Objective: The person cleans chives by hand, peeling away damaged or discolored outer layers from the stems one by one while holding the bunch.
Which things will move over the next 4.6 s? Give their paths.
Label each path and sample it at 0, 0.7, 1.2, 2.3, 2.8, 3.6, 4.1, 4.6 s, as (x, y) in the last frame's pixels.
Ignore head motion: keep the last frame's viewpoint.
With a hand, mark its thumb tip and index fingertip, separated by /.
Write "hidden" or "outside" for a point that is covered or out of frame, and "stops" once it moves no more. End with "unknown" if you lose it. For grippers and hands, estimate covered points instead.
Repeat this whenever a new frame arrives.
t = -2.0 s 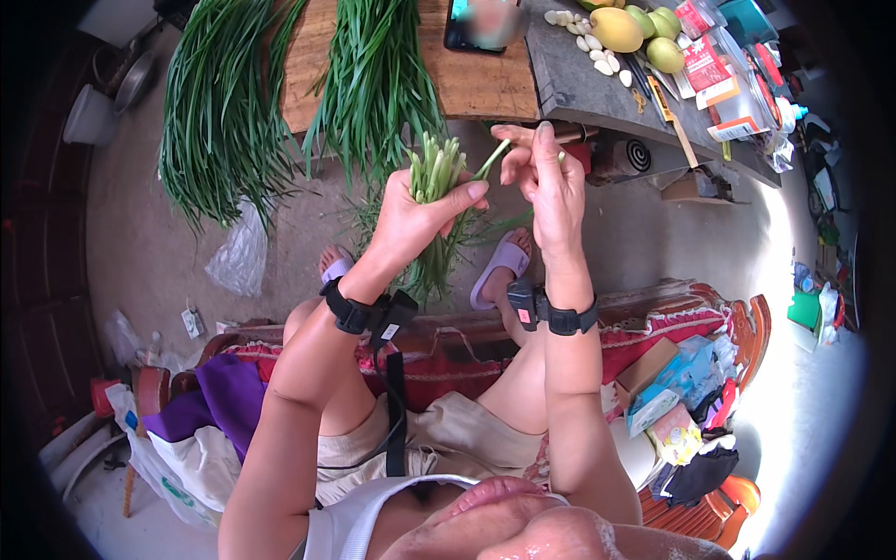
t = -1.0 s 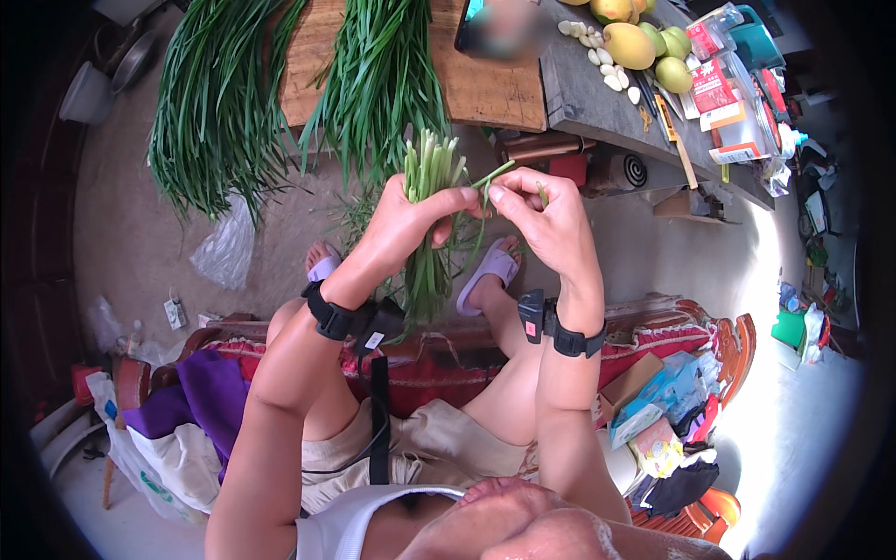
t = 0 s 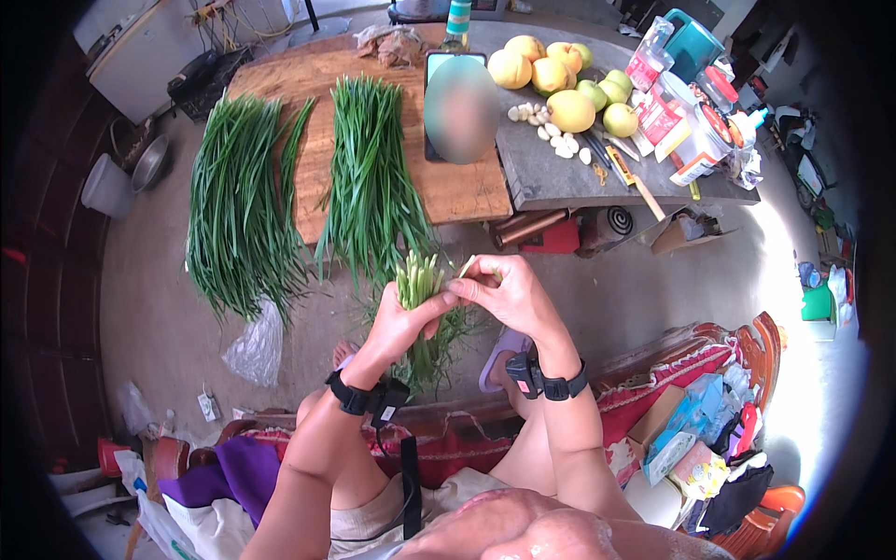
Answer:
thick bunch of chives: (419, 305) (422, 309) (420, 303) (391, 303) (422, 309) (424, 302) stops
thin bunch of chives: (497, 279) (501, 285) (509, 280) (630, 276) (487, 269) (501, 279) (491, 286) (495, 292)
left hand: (451, 293)/(451, 298) (455, 297)/(459, 297) (452, 292)/(458, 292) (414, 274)/(415, 279) (449, 287)/(454, 290) (454, 279)/(464, 279) (460, 288)/(458, 284) (460, 291)/(460, 287)
right hand: (454, 284)/(458, 288) (465, 287)/(467, 289) (471, 279)/(464, 264) (702, 246)/(686, 239) (451, 263)/(448, 256) (473, 244)/(462, 252) (475, 246)/(462, 260) (464, 257)/(465, 273)

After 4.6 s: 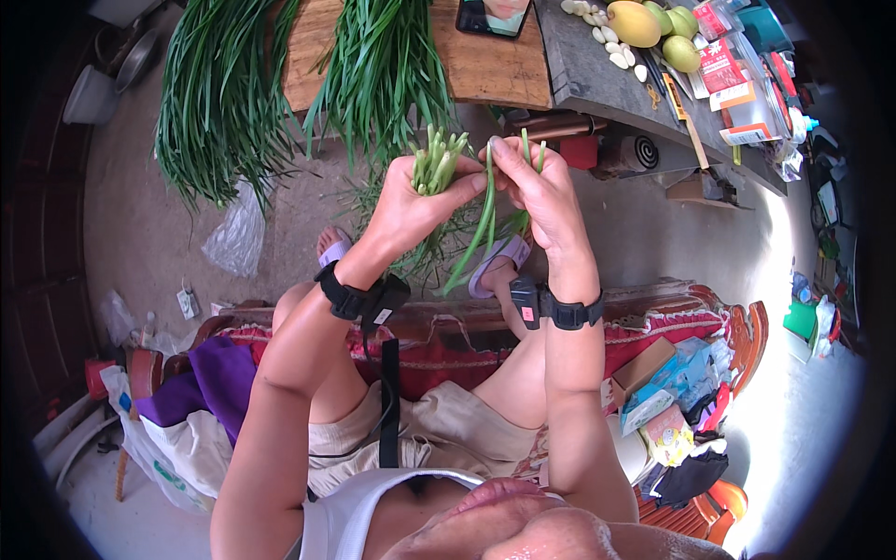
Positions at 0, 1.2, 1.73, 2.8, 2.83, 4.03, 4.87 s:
thick bunch of chives: (430, 186) (428, 203) (430, 191) (433, 194) (434, 193) (435, 188) (369, 174)
thin bunch of chives: (525, 193) (515, 220) (509, 206) (521, 198) (522, 198) (514, 199) (624, 201)
left hand: (481, 184)/(480, 180) (481, 209)/(473, 217) (483, 182)/(479, 188) (477, 191)/(476, 184) (477, 187)/(477, 182) (477, 173)/(479, 187) (410, 153)/(407, 164)
right hand: (494, 144)/(490, 164) (498, 170)/(495, 196) (497, 152)/(490, 176) (497, 153)/(495, 171) (497, 153)/(495, 171) (502, 147)/(490, 168) (679, 159)/(662, 163)

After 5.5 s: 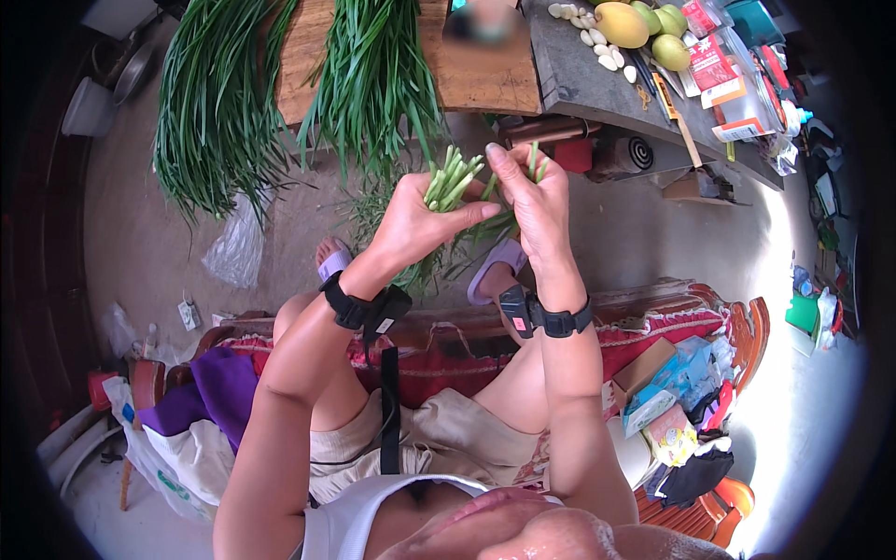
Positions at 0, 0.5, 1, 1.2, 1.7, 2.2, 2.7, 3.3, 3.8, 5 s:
thick bunch of chives: (442, 200) (439, 205) (441, 212) (440, 216) (445, 211) (450, 212) (423, 208) (345, 194) (439, 198) (441, 202)
thin bunch of chives: (518, 200) (523, 195) (513, 202) (510, 206) (518, 193) (516, 204) (562, 199) (636, 198) (524, 193) (517, 192)
left hand: (488, 212)/(481, 195) (476, 211)/(469, 203) (473, 211)/(468, 216) (470, 226)/(471, 224) (468, 220)/(465, 211) (476, 213)/(470, 204) (451, 213)/(448, 207) (315, 146)/(316, 155) (474, 200)/(471, 185) (474, 207)/(477, 193)
right hand: (498, 148)/(504, 170) (486, 160)/(496, 178) (486, 163)/(497, 189) (481, 171)/(490, 193) (485, 166)/(491, 186) (486, 165)/(494, 189) (591, 134)/(580, 158) (695, 173)/(674, 182) (502, 138)/(508, 165) (482, 161)/(485, 188)

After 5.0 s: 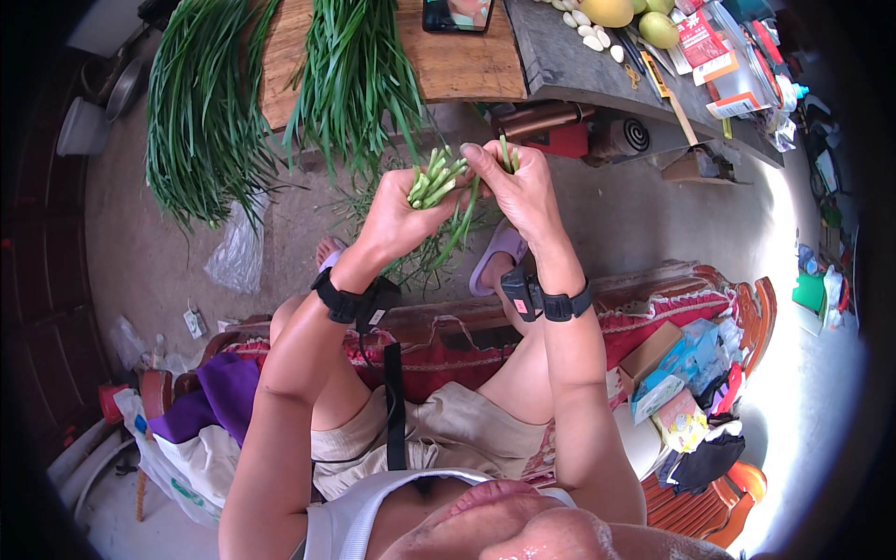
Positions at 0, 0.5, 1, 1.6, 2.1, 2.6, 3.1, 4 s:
thick bunch of chives: (428, 195) (423, 201) (334, 189) (411, 188) (413, 186) (386, 183) (414, 189) (426, 190)
thin bunch of chives: (504, 179) (572, 178) (651, 197) (539, 162) (507, 164) (596, 180) (559, 176) (524, 175)
left hand: (462, 197)/(465, 183) (455, 203)/(448, 208) (358, 155)/(360, 161) (462, 181)/(457, 173) (459, 177)/(456, 182) (427, 175)/(422, 181) (463, 185)/(457, 181) (474, 186)/(468, 194)
right hand: (465, 150)/(472, 178) (574, 114)/(559, 137) (700, 153)/(678, 160) (518, 114)/(514, 148) (487, 133)/(480, 162) (633, 123)/(607, 139) (567, 112)/(551, 140) (496, 132)/(510, 170)

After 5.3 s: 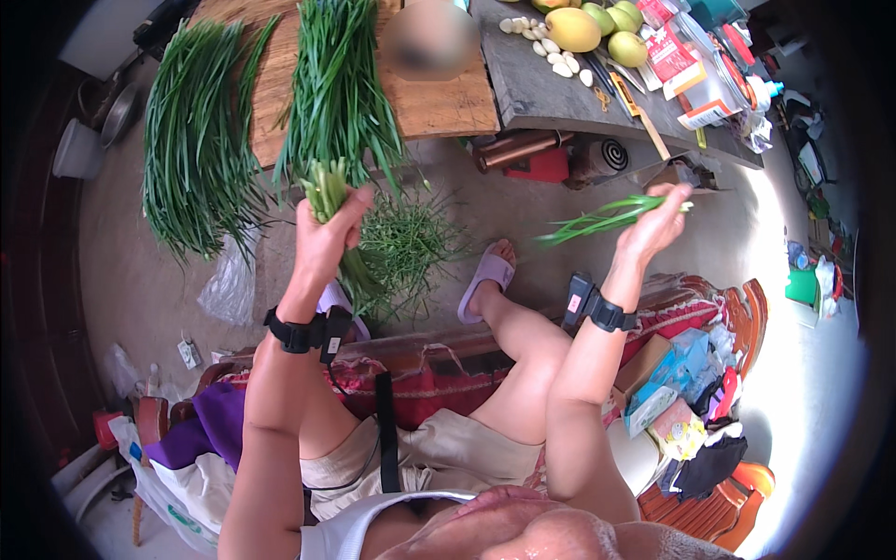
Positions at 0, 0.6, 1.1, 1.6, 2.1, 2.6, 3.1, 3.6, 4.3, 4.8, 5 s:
thick bunch of chives: (339, 227) (417, 227) (380, 225) (402, 239) (397, 235) (367, 222) (405, 219) (408, 222) (415, 221) (397, 226) (374, 222)
thin bunch of chives: (619, 216) (505, 207) (597, 203) (497, 209) (495, 190) (563, 197) (491, 212) (493, 209) (489, 211) (578, 201) (608, 210)
left hand: (367, 192)/(367, 208) (460, 229)/(458, 228) (422, 215)/(421, 217) (425, 216)/(439, 207) (407, 185)/(423, 199) (368, 171)/(372, 200) (450, 208)/(447, 204) (448, 213)/(447, 216) (449, 220)/(447, 214) (434, 226)/(432, 230) (411, 219)/(413, 222)
right hand: (688, 187)/(661, 192) (503, 157)/(492, 188) (676, 178)/(647, 182) (469, 168)/(465, 160) (474, 145)/(464, 158) (579, 130)/(566, 137) (451, 173)/(456, 189) (455, 184)/(468, 206) (448, 192)/(449, 203) (607, 142)/(591, 146) (656, 162)/(640, 159)

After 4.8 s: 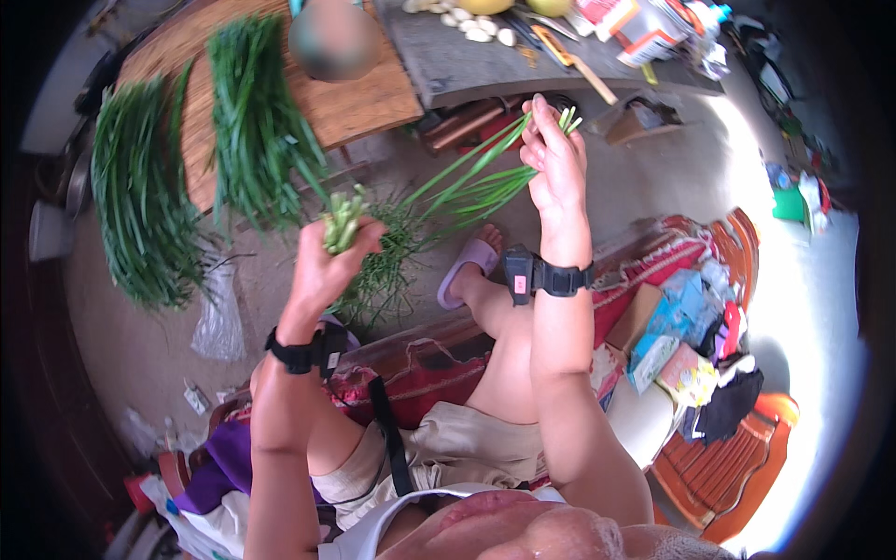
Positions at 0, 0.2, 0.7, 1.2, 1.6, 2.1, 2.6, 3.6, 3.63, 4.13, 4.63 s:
thick bunch of chives: (340, 238) (316, 239) (289, 245) (349, 228) (353, 230) (357, 233) (355, 231) (361, 229) (361, 229) (356, 238) (317, 239)
thin bunch of chives: (521, 171) (558, 172) (561, 169) (431, 201) (437, 203) (432, 211) (426, 210) (439, 205) (444, 201) (551, 176) (558, 176)
left hand: (376, 229)/(376, 233) (352, 227)/(356, 230) (305, 208)/(304, 218) (396, 215)/(389, 209) (393, 217)/(395, 219) (391, 229)/(392, 210) (387, 226)/(386, 213) (385, 222)/(380, 218) (385, 222)/(380, 219) (374, 235)/(370, 234) (344, 231)/(344, 229)
right hand: (539, 101)/(523, 109) (600, 111)/(583, 112) (595, 109)/(580, 115) (383, 176)/(394, 187) (394, 178)/(406, 197) (391, 181)/(403, 194) (383, 189)/(394, 205) (399, 171)/(402, 187) (408, 162)/(408, 180) (588, 113)/(571, 120) (618, 121)/(602, 125)

